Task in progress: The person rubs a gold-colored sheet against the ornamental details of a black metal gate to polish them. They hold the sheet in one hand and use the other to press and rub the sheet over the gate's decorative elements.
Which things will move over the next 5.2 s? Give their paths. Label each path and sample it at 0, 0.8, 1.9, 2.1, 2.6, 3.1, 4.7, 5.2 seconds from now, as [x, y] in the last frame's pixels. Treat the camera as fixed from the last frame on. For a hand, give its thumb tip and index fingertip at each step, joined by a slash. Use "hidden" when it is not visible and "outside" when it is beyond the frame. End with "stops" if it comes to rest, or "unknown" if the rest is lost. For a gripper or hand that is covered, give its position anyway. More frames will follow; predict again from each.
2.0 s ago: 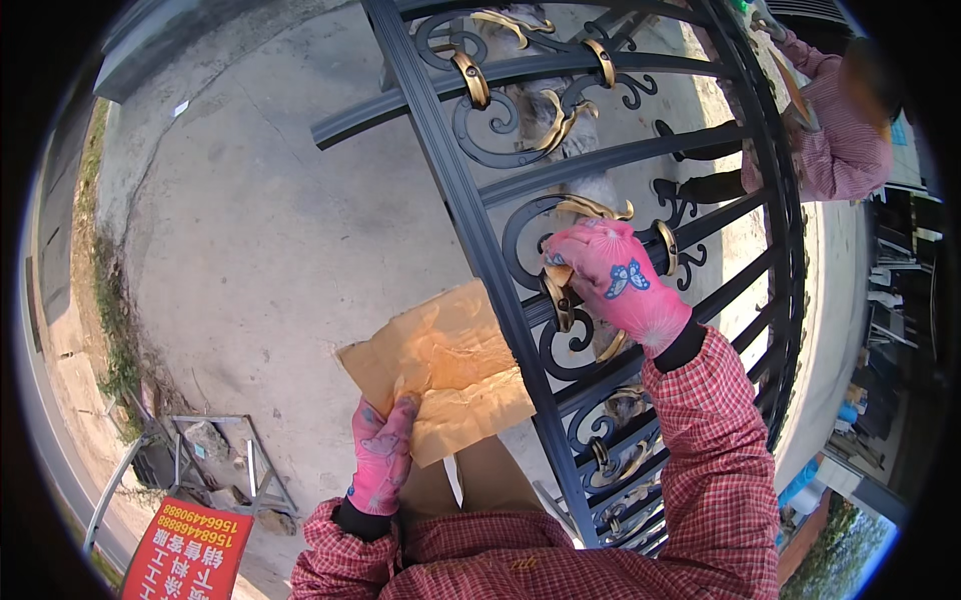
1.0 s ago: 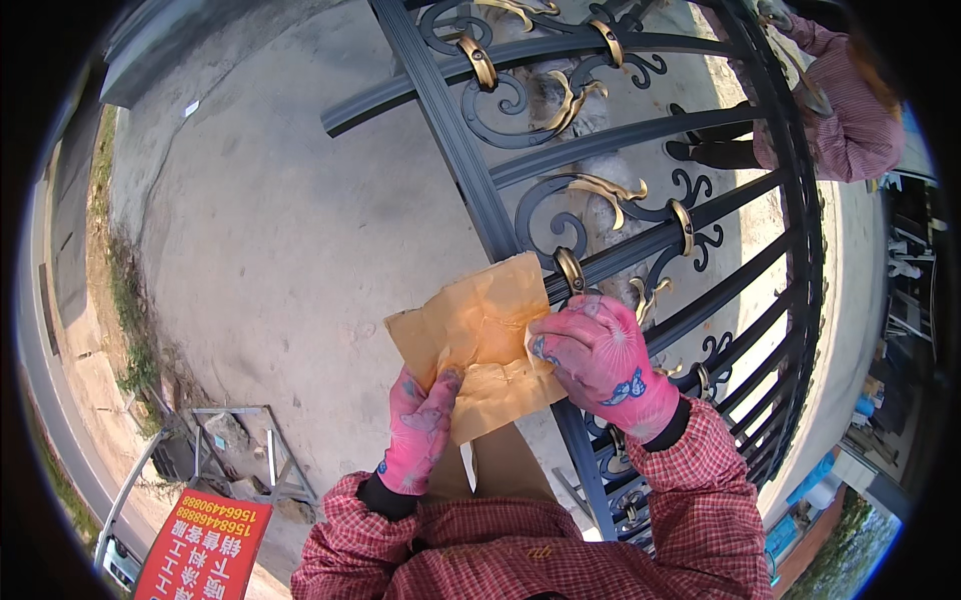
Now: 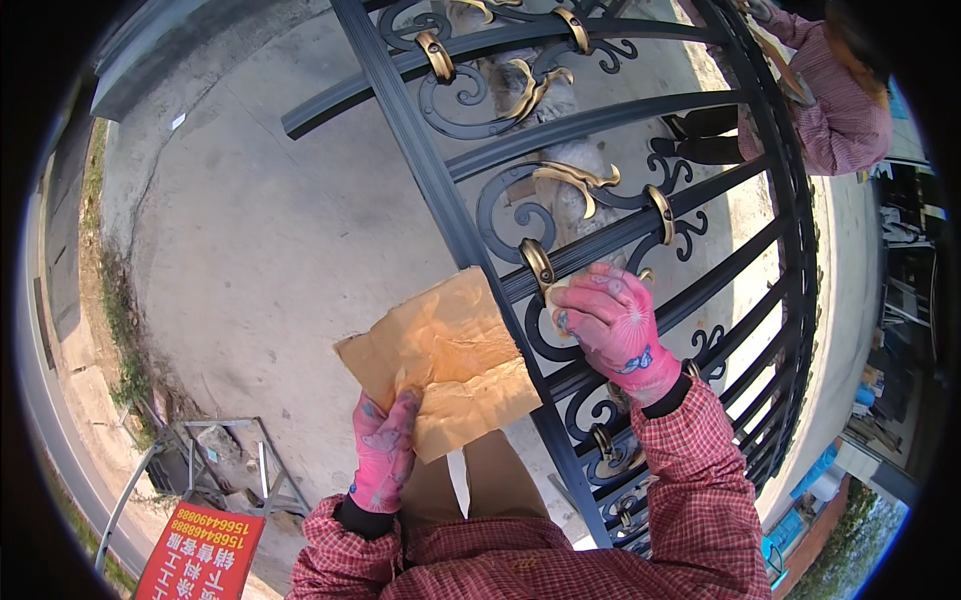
gold-coated cardboard sheet: [441, 361] [451, 370] [493, 374] [491, 376] [495, 377] [505, 378] [551, 447] [568, 452]
small gold-stained sponge pad: [557, 300] [559, 291] [553, 391] [646, 321] [630, 286] [671, 270] [687, 352] [696, 373]
left hand: [407, 387]/[406, 364] [420, 399]/[416, 373] [465, 406]/[460, 375] [460, 403]/[457, 376] [466, 404]/[462, 378] [476, 405]/[471, 376] [527, 474]/[510, 437] [547, 478]/[528, 441]
right hand: [571, 316]/[562, 311] [572, 308]/[565, 298] [568, 407]/[561, 391] [648, 335]/[657, 314] [634, 301]/[633, 282] [667, 288]/[677, 263] [691, 355]/[689, 346] [701, 376]/[696, 364]

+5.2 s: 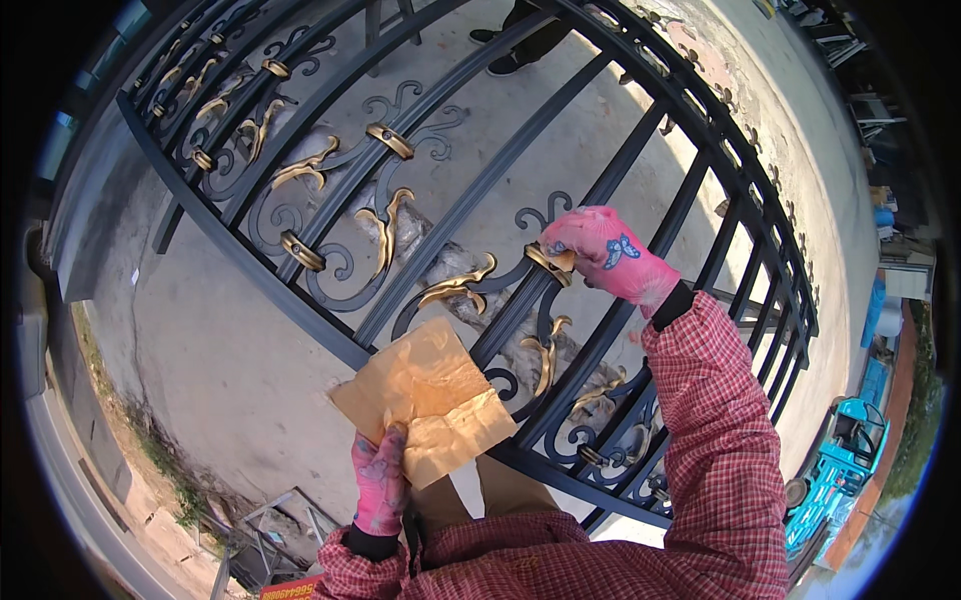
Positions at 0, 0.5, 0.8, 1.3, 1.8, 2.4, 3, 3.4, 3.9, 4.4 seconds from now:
gold-coated cardboard sheet: [425, 399] [418, 392] [397, 396] [364, 347] [374, 335] [364, 281] [362, 191] [380, 186] [367, 182] [356, 176]
small gold-stained sponge pad: [559, 258] [574, 278] [576, 274] [584, 278] [582, 420] [401, 328] [561, 290] [583, 311] [567, 295] [563, 304]
left hand: [391, 429]/[386, 400] [387, 421]/[379, 396] [372, 424]/[359, 395] [329, 368]/[329, 333] [325, 342]/[344, 319] [316, 278]/[342, 262] [316, 179]/[334, 170] [331, 168]/[347, 164] [318, 162]/[334, 161] [309, 157]/[324, 156]
right hand: [572, 259]/[549, 248] [585, 284]/[578, 281] [583, 285]/[581, 280] [582, 301]/[588, 269] [571, 427]/[604, 397] [395, 357]/[431, 317] [558, 294]/[580, 292] [573, 308]/[594, 307] [555, 289]/[580, 292] [559, 306]/[583, 310]

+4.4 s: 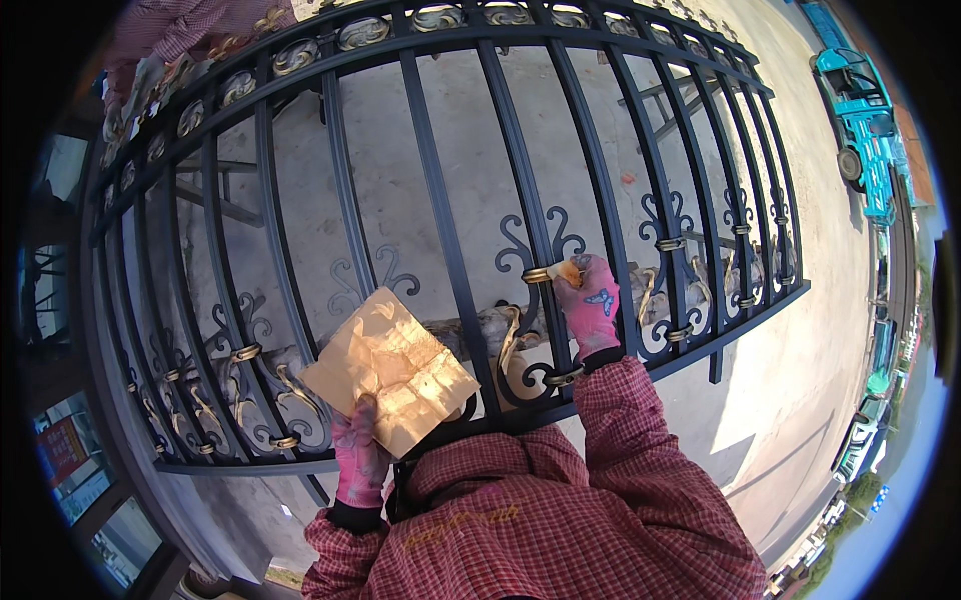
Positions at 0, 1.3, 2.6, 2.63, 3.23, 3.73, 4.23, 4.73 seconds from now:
gold-coated cardboard sheet: [390, 371] [406, 361] [412, 381] [413, 384] [419, 392] [477, 397] [481, 410] [423, 386]
small gold-stained sponge pad: [565, 273] [581, 266] [621, 344] [613, 352] [586, 364] [604, 387] [533, 434] [562, 377]
left hand: [363, 400]/[359, 379] [381, 390]/[374, 367] [384, 413]/[375, 385] [385, 415]/[376, 386] [391, 419]/[387, 395] [441, 431]/[442, 408] [453, 427]/[458, 407] [389, 409]/[386, 383]
right hand: [563, 278]/[580, 263] [574, 269]/[585, 258] [619, 344]/[631, 324] [611, 355]/[622, 336] [589, 367]/[600, 349] [598, 401]/[614, 372] [543, 441]/[553, 422] [563, 382]/[578, 365]

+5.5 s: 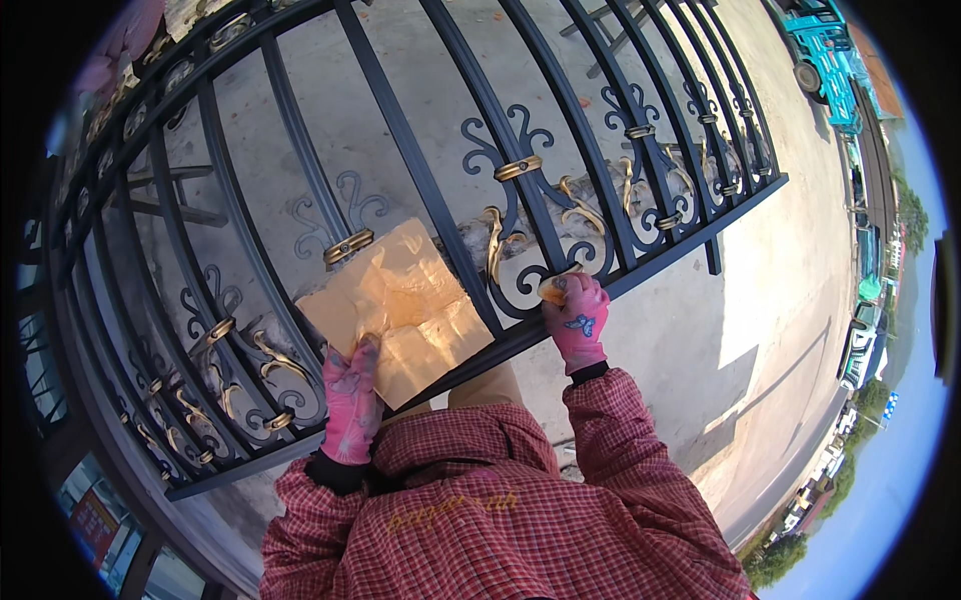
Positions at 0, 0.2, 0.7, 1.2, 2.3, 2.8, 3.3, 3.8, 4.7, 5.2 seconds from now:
gold-coated cardboard sheet: [398, 310] [394, 312] [404, 313] [417, 308] [428, 307] [428, 309] [431, 312] [432, 320] [627, 286] [636, 255]
small gold-stained sponge pad: [553, 292] [555, 296] [572, 288] [579, 270] [579, 278] [581, 274] [588, 268] [587, 280] [674, 291] [692, 262]
left hand: [365, 347]/[355, 319] [360, 348]/[353, 324] [372, 345]/[366, 323] [385, 335]/[374, 310] [400, 333]/[385, 305] [397, 340]/[382, 309] [401, 342]/[387, 314] [404, 349]/[398, 324] [609, 318]/[604, 293] [618, 275]/[614, 258]
right hand: [555, 298]/[568, 281] [552, 305]/[564, 287] [567, 301]/[581, 281] [585, 274]/[592, 254] [574, 288]/[583, 266] [586, 281]/[596, 260] [581, 278]/[594, 256] [577, 291]/[595, 267] [672, 306]/[680, 275] [689, 277]/[699, 249]

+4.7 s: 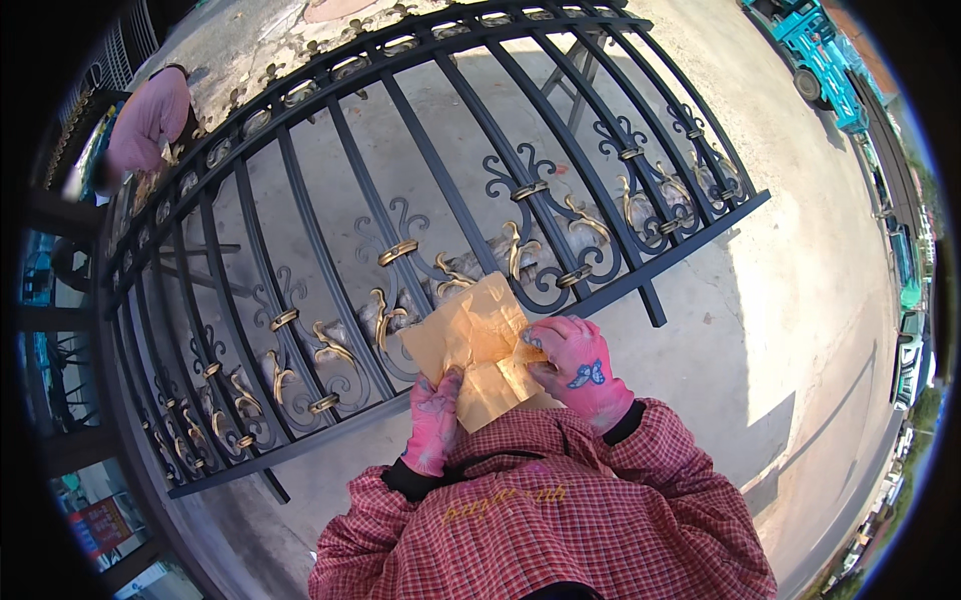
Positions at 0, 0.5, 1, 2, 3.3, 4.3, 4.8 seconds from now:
gold-coated cardboard sheet: [475, 348] [503, 317] [461, 289] [448, 296] [439, 306] [448, 298] [458, 321]
small gold-stained sponge pad: [529, 349] [560, 316] [607, 276] [579, 287] [576, 297] [602, 270] [572, 270]
left hand: [451, 377]/[450, 355] [478, 338]/[480, 322] [437, 310]/[436, 298] [422, 319]/[416, 306] [409, 332]/[407, 321] [419, 318]/[411, 309] [447, 349]/[433, 339]
right hand: [533, 365]/[530, 331] [561, 333]/[566, 300] [602, 284]/[612, 264] [583, 293]/[590, 272] [576, 305]/[585, 286] [602, 276]/[605, 257] [582, 277]/[567, 261]

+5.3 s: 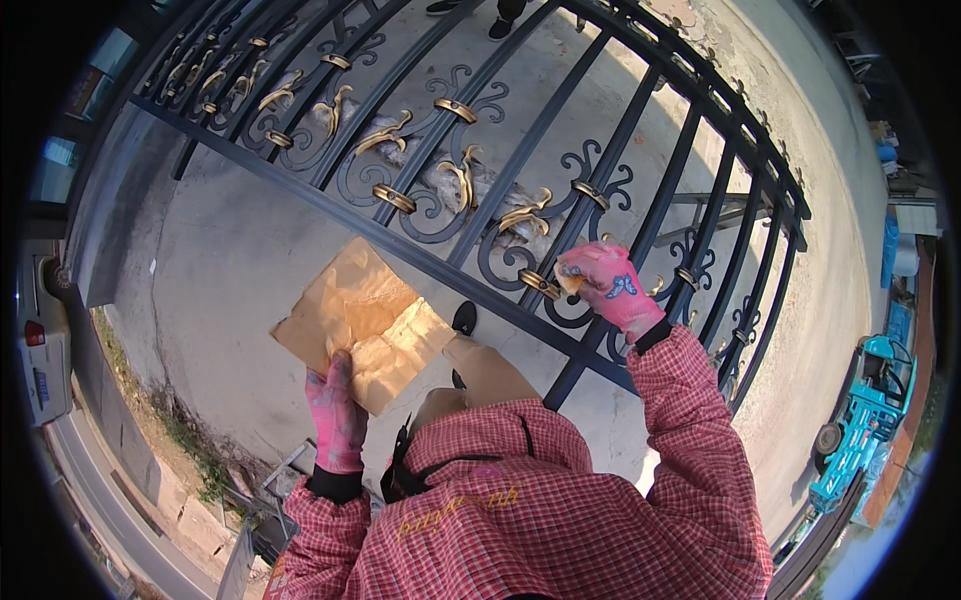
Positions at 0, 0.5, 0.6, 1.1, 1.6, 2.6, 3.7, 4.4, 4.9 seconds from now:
gold-coated cardboard sheet: [362, 324] [387, 444] [397, 452] [439, 450] [446, 441] [419, 370] [427, 153] [476, 139] [490, 138]
small gold-stained sponge pad: [568, 277] [556, 287] [549, 281] [550, 280] [527, 278] [471, 364] [609, 210] [609, 234] [601, 231]
left hand: [338, 353]/[332, 330] [382, 478]/[369, 460] [396, 482]/[382, 466] [442, 480]/[423, 464] [449, 472]/[429, 457] [401, 397]/[401, 374] [393, 155]/[402, 149] [443, 125]/[446, 129] [461, 122]/[464, 123]
right hand: [577, 284]/[563, 267] [564, 283]/[551, 282] [563, 282]/[553, 280] [564, 282]/[554, 285] [537, 265]/[517, 262] [484, 375]/[468, 351] [598, 211]/[616, 204] [598, 229]/[610, 229] [598, 233]/[613, 231]

